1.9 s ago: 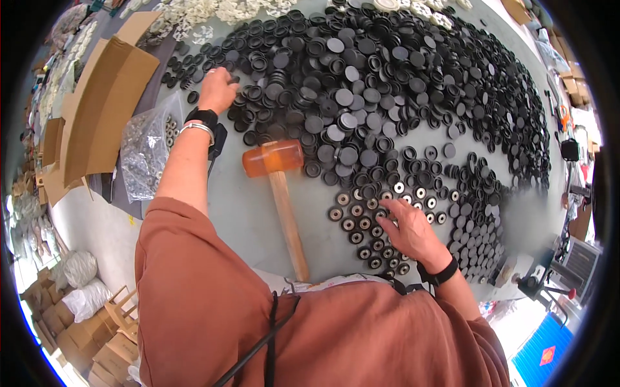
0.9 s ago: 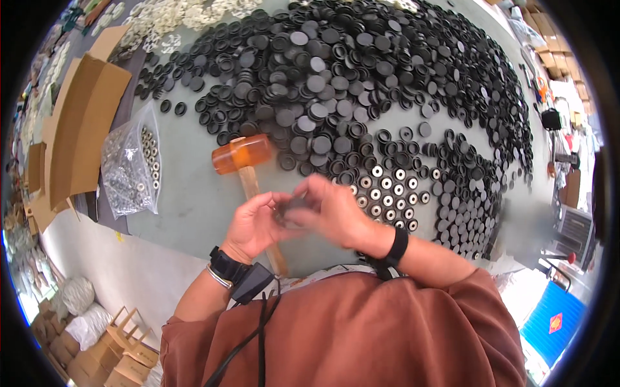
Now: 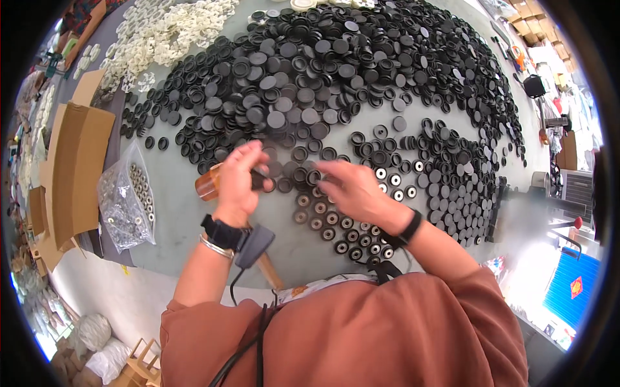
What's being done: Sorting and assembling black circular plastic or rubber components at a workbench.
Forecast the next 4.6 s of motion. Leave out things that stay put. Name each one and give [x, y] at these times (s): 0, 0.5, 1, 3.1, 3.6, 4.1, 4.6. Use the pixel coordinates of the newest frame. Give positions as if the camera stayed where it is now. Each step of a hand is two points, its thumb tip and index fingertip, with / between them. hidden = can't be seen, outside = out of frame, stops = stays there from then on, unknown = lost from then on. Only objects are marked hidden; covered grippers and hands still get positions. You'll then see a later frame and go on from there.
handful of black caps: [258, 179] [324, 228] [364, 212] [367, 238] [372, 233] [391, 228] [390, 232]
left hand: [255, 146]/[259, 144] [329, 199]/[336, 206] [366, 184]/[376, 188] [370, 217]/[376, 220] [373, 213]/[378, 215] [395, 206]/[399, 210] [395, 211]/[397, 214]
right hand: [324, 186]/[319, 166] [388, 135]/[389, 129] [382, 199]/[382, 177] [461, 150]/[467, 135] [469, 135]/[473, 123] [461, 148]/[465, 136] [432, 158]/[442, 143]

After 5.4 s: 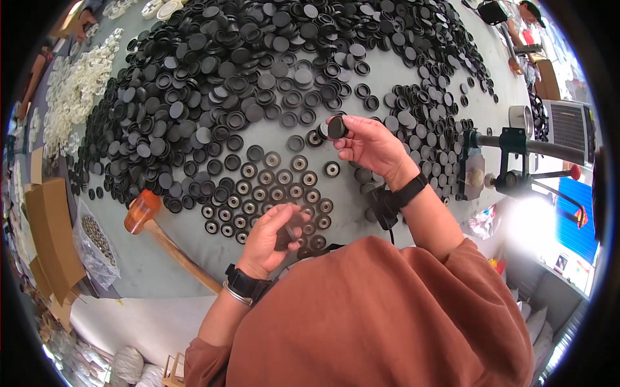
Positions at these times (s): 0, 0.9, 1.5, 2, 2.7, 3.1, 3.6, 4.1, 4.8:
handful of black caps: [288, 233] [284, 224] [278, 233] [276, 237] [276, 237] [287, 227] [292, 230] [287, 231] [272, 233]
left hand: [285, 207]/[294, 208] [269, 192]/[291, 200] [275, 206]/[284, 209] [272, 212]/[281, 214] [268, 212]/[280, 214] [284, 199]/[295, 205] [289, 204]/[299, 208] [282, 208]/[291, 211] [259, 205]/[275, 214]
right hand: [347, 121]/[334, 125] [284, 199]/[280, 173] [309, 127]/[314, 100] [319, 113]/[336, 83] [325, 45]/[327, 39] [338, 52]/[341, 45] [331, 40]/[333, 28] [332, 46]/[333, 34] [271, 69]/[281, 61]

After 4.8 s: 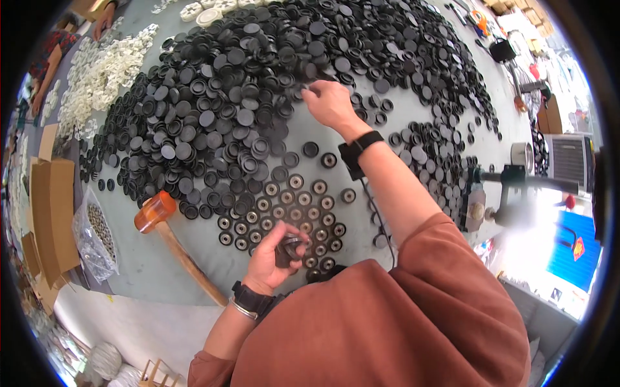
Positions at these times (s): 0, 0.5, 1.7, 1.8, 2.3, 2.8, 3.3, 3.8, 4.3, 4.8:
handful of black caps: [288, 251] hidden [296, 261] [299, 253] [287, 252] [299, 272] [293, 248] [296, 258] [291, 260] [289, 253]
black round cap: hidden hidden hidden hidden [342, 184] [327, 160] [362, 152] stops
black wheel with metal bearing: [328, 160] [328, 160] [328, 160] [328, 160] [328, 160] [325, 162] [361, 156] hidden hidden hidden
right hand: [302, 96]/[310, 90] [286, 275]/[288, 266] [352, 195]/[365, 201] [352, 199]/[364, 200] [348, 186]/[350, 180] [332, 171]/[329, 160] [367, 163]/[362, 150] [307, 258]/[307, 249] [328, 197]/[327, 192] [333, 207]/[325, 191]

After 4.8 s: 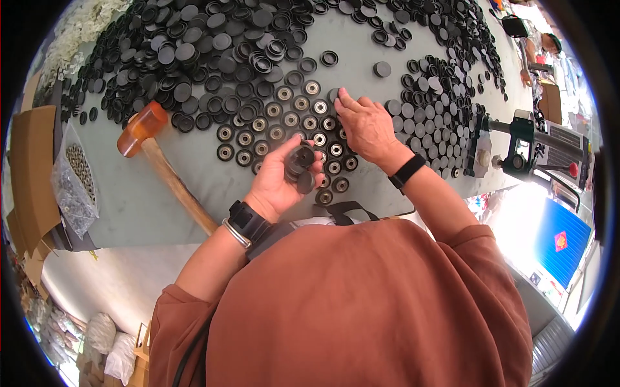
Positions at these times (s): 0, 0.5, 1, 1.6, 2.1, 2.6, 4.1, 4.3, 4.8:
handful of black caps: [299, 166] [304, 176] [302, 175] [306, 179] [301, 190] [314, 193] [306, 217] [298, 228] [287, 224]
black round cap: hidden [346, 146] [342, 111] stops
black round cap: hidden hidden hidden hidden hidden hidden hidden [323, 212] [349, 160]
left hand: [295, 136]/[310, 143] [301, 150]/[311, 159] [300, 150]/[311, 160] [303, 149]/[313, 160] [297, 168]/[308, 177] [310, 167]/[320, 176] [303, 183]/[319, 203] [305, 190]/[317, 209] [294, 193]/[304, 206]
right hand: [346, 122]/[339, 103] [341, 147]/[344, 139] [350, 129]/[343, 115] [321, 168]/[321, 158] [352, 142]/[347, 130] [352, 152]/[343, 137] [316, 221]/[315, 207] [330, 211]/[327, 200] [353, 175]/[349, 161]

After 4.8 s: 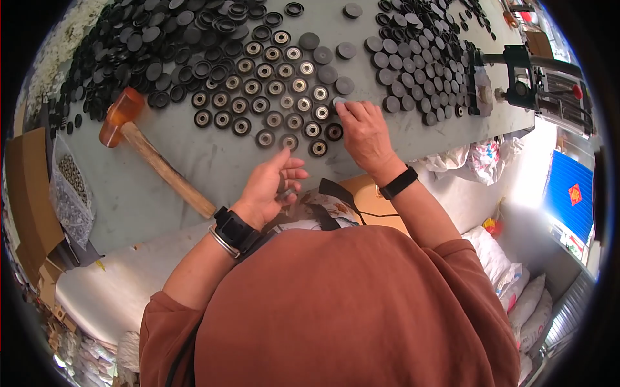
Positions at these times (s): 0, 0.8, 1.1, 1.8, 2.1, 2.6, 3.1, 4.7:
handful of black caps: [283, 186] [294, 176] [290, 184] [285, 185] hidden hidden hidden hidden
black round cap: hidden [299, 168] [312, 175] [333, 132] stops
black round cap: hidden hidden hidden hidden [289, 186] [320, 146] [324, 150] [335, 168]
black wheel with metal bearing: [318, 148] [318, 148] [318, 148] [318, 148] [318, 148] [318, 150] [322, 153] [335, 172]
left hand: [285, 149]/[299, 164] [290, 148]/[306, 158] [294, 154]/[307, 167] [289, 152]/[302, 166] [281, 146]/[313, 164] [285, 154]/[307, 169] [285, 158]/[301, 169] [329, 180]/[336, 163]
right hand: [349, 122]/[341, 108] [308, 182]/[304, 164] [325, 183]/[323, 173] [343, 155]/[337, 137] [298, 194]/[292, 175] [321, 159]/[323, 139] [325, 162]/[327, 143] [343, 181]/[348, 163]

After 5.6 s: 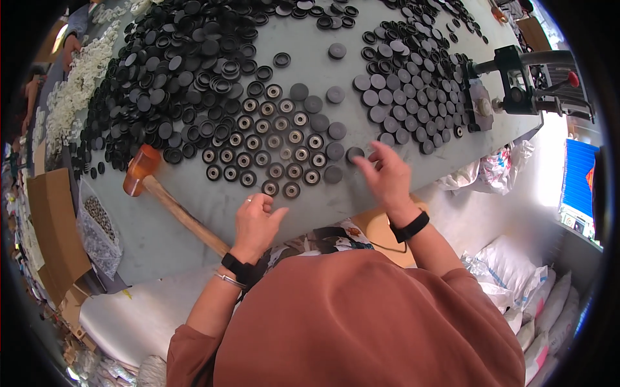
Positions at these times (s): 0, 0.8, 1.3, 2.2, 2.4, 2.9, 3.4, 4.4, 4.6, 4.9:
left hand: [286, 209]/[273, 202] [287, 202]/[276, 209] [290, 205]/[276, 212] [299, 209]/[281, 216] [291, 203]/[280, 208] [198, 99]/[213, 102] [215, 102]/[229, 104] [212, 100]/[213, 91] [200, 120]/[201, 117] [196, 132]/[197, 133]
right hand: [357, 164]/[363, 151] [335, 96]/[329, 71] [334, 97]/[328, 71] [208, 10]/[212, 4] [227, 12]/[227, 8] [202, 5]/outside outside [129, 39]/[132, 36] [120, 56]/[126, 45] [131, 48]/[131, 45]

